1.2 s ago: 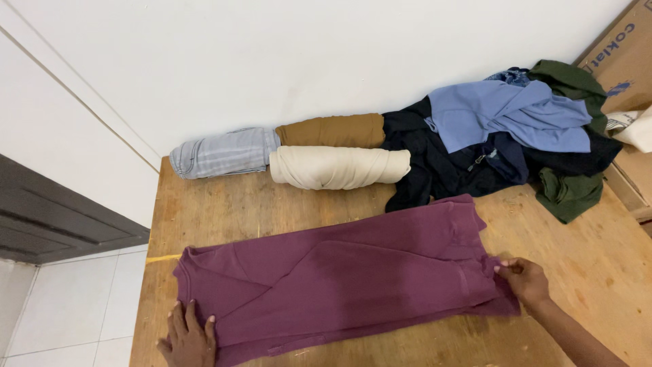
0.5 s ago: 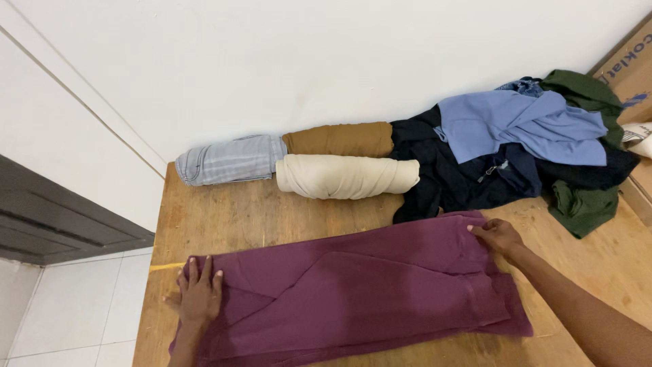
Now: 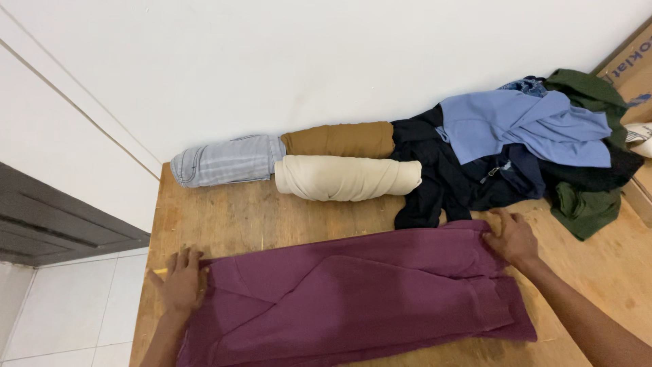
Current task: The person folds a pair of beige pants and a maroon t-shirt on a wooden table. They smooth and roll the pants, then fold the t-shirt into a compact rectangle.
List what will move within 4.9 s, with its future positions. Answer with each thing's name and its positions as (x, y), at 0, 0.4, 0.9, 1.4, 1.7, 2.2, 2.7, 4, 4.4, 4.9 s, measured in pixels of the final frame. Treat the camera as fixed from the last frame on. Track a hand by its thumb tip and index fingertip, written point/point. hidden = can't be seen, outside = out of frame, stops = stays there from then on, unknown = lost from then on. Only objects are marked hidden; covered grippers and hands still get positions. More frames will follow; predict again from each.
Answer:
maroon long-sleeved t-shirt: (357, 294) (353, 294) (347, 294) (347, 294) (347, 294) (347, 294) (337, 294) (428, 284) (439, 285) (362, 305)
left hand: (209, 268)/(201, 253) (212, 275)/(209, 269) (258, 290)/(244, 269) (265, 313)/(246, 288) (240, 326)/(221, 303) (266, 304)/(250, 278) (427, 279)/(423, 249) (516, 229)/(524, 211) (471, 213)/(481, 203) (327, 244)/(336, 242)
right hand: (480, 236)/(489, 216) (466, 230)/(475, 227) (424, 244)/(433, 217) (371, 284)/(369, 250) (371, 281)/(369, 248) (390, 278)/(392, 247) (496, 277)/(508, 272) (562, 291)/(561, 272) (526, 292)/(527, 244) outside/(334, 316)

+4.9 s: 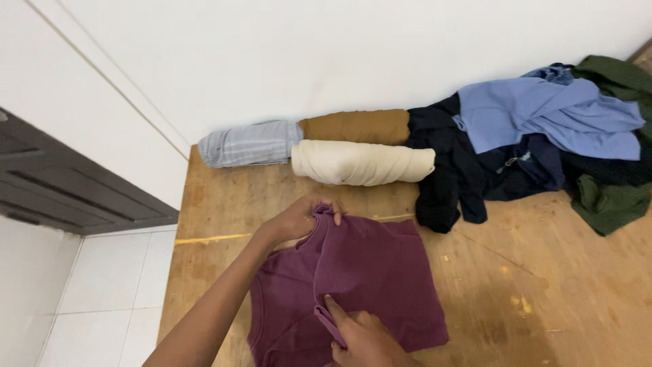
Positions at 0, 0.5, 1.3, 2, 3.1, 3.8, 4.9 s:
maroon long-sleeved t-shirt: (357, 285) (342, 296) (347, 296) (331, 300) (331, 300) (331, 300) (337, 266)
left hand: (328, 226)/(335, 225) (274, 257)/(278, 247) (272, 257)/(269, 264) (310, 283)/(294, 254) (308, 285)/(295, 261) (303, 283)/(293, 256) (324, 280)/(314, 256)
right hand: (336, 347)/(331, 295) (293, 356)/(286, 316) (285, 358)/(282, 327) (337, 274)/(343, 241) (331, 269)/(330, 243) (362, 280)/(370, 248) (343, 277)/(343, 250)

